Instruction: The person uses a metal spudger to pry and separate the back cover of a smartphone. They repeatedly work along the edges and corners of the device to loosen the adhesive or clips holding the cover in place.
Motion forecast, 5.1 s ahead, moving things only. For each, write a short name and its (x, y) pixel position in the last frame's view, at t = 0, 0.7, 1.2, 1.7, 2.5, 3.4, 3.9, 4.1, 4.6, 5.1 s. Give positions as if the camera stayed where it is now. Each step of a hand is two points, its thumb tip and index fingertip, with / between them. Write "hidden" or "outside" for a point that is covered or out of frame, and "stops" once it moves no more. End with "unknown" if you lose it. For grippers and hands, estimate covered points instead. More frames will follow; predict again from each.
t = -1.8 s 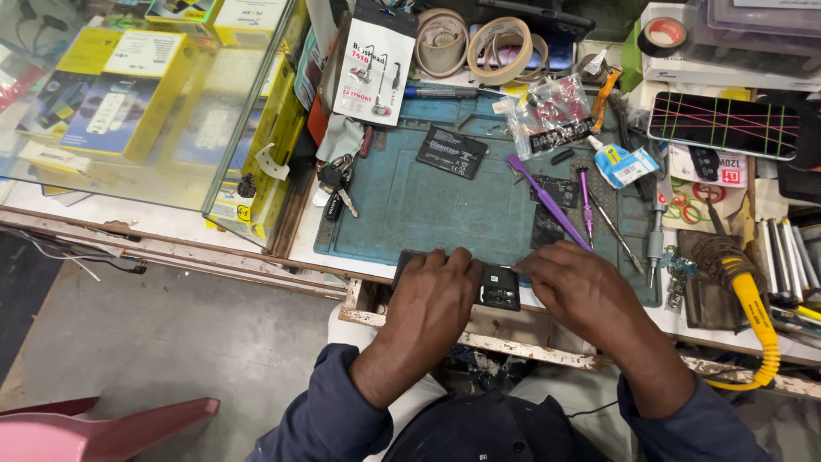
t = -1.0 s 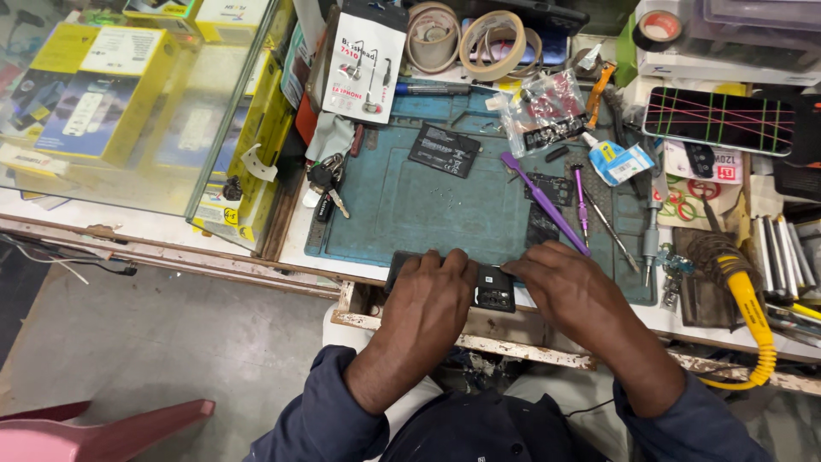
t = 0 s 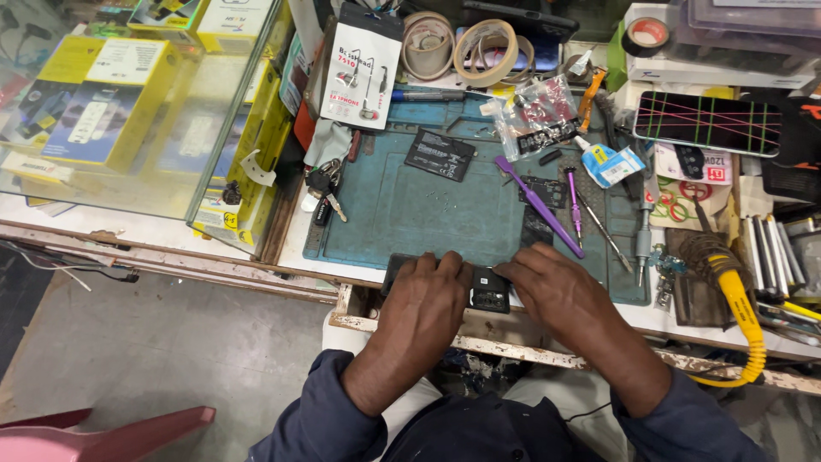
black smartphone: (449, 284) (453, 287) (457, 288) (458, 287) (456, 298) (454, 295) (446, 293) (438, 289) (424, 295) (428, 286)
metal tweezers: (491, 268) (512, 284) (552, 306) (558, 336) (507, 348) (589, 297) (596, 268) (580, 279) (633, 230) (632, 225)
left hand: (455, 290)/(459, 276) (457, 294)/(469, 270) (449, 294)/(474, 270) (386, 303)/(351, 250) (479, 326)/(490, 290) (471, 318)/(484, 286) (453, 307)/(473, 296) (447, 302)/(454, 300) (424, 298)/(442, 302) (448, 304)/(455, 302)
right hand: (519, 288)/(503, 269) (518, 285)/(509, 269) (512, 291)/(515, 271) (510, 329)/(499, 309) (504, 336)/(506, 322) (570, 272)/(583, 273) (595, 274)/(595, 238) (575, 288)/(584, 244) (626, 245)/(618, 224) (598, 227)/(607, 226)

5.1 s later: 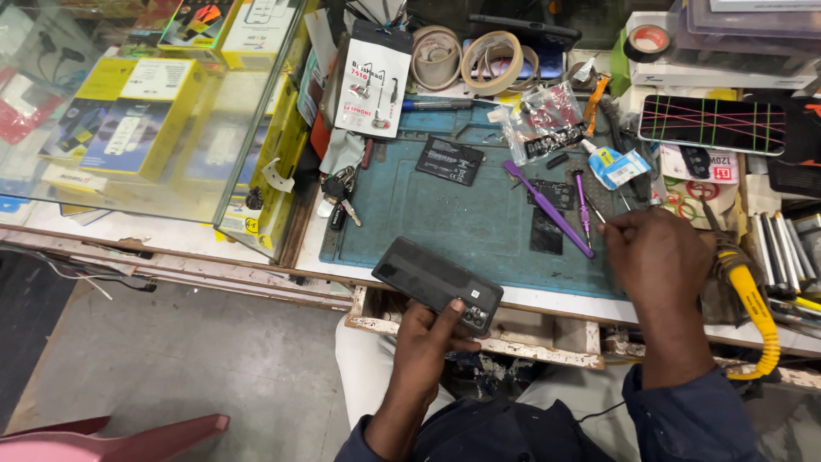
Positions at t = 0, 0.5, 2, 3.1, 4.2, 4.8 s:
black smartphone: (437, 286) (439, 280) (454, 281) (454, 283) stops
metal spudger: (605, 225) (617, 214) (532, 296) (577, 279) (579, 274) (573, 273)
left hand: (457, 303)/(464, 302) (466, 303)/(467, 305) (418, 296)/(433, 263) (413, 295)/(440, 268) (423, 296)/(442, 267) (423, 294)/(443, 267)
right hand: (604, 227)/(612, 226) (620, 219)/(627, 196) (503, 309)/(499, 282) (528, 282)/(523, 271) (528, 278)/(524, 273) (523, 281)/(518, 275)

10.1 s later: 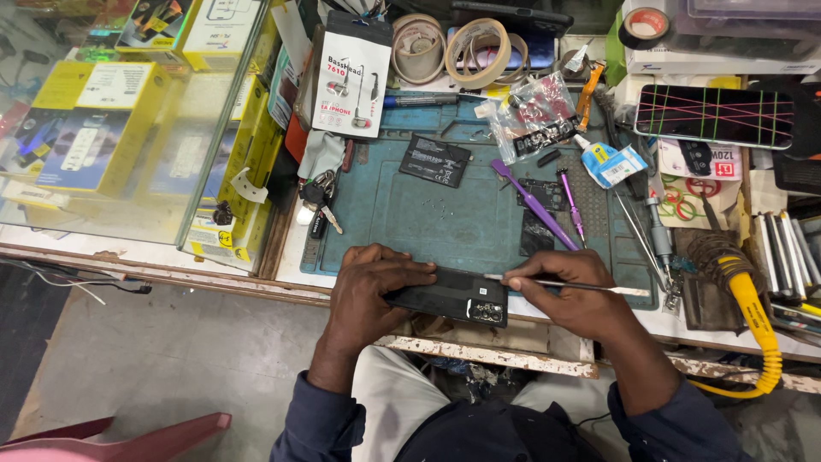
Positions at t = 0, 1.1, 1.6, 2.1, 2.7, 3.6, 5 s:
black smartphone: (446, 294) (441, 292) (441, 291) (439, 290) (454, 355) (474, 346) (428, 328)
metal spudger: (568, 285) (561, 284) (558, 285) (593, 284) (618, 212) (604, 231) (604, 231)
left hand: (415, 302)/(431, 276) (408, 302)/(424, 276) (408, 302)/(425, 274) (401, 306)/(420, 275) (415, 358)/(433, 337) (425, 364)/(385, 291) (448, 347)/(460, 302)
right hand: (512, 283)/(510, 279) (508, 282)/(506, 276) (508, 284)/(504, 276) (528, 263)/(526, 248) (606, 230)/(633, 246) (517, 360)/(502, 330) (562, 319)/(546, 295)

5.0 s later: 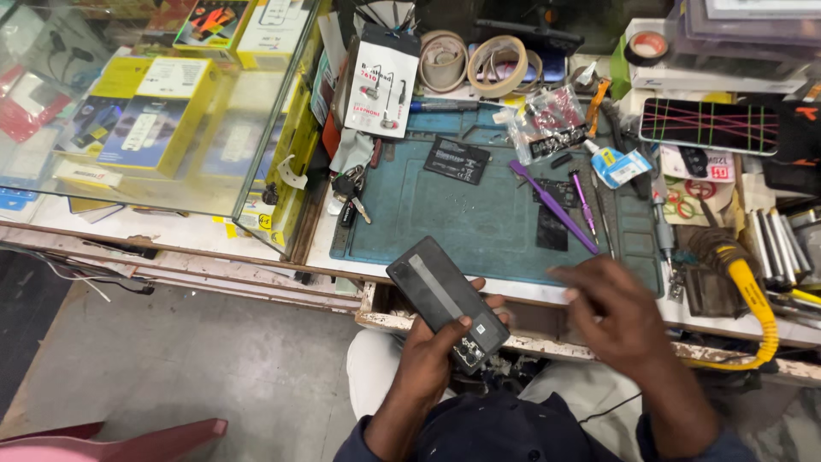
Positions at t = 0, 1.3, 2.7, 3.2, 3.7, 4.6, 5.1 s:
black smartphone: (448, 304) (450, 275) (462, 283) stops
metal tweezers: hidden (509, 294) (502, 312) stops
left hand: (467, 320)/(476, 282) (464, 289)/(474, 261) (465, 300)/(482, 271) stops
right hand: (572, 295)/(558, 272) (523, 300)/(517, 289) (531, 315)/(509, 297) (520, 316)/(520, 304) (521, 320)/(511, 303) (514, 325)/(496, 300) (513, 317)/(501, 300)

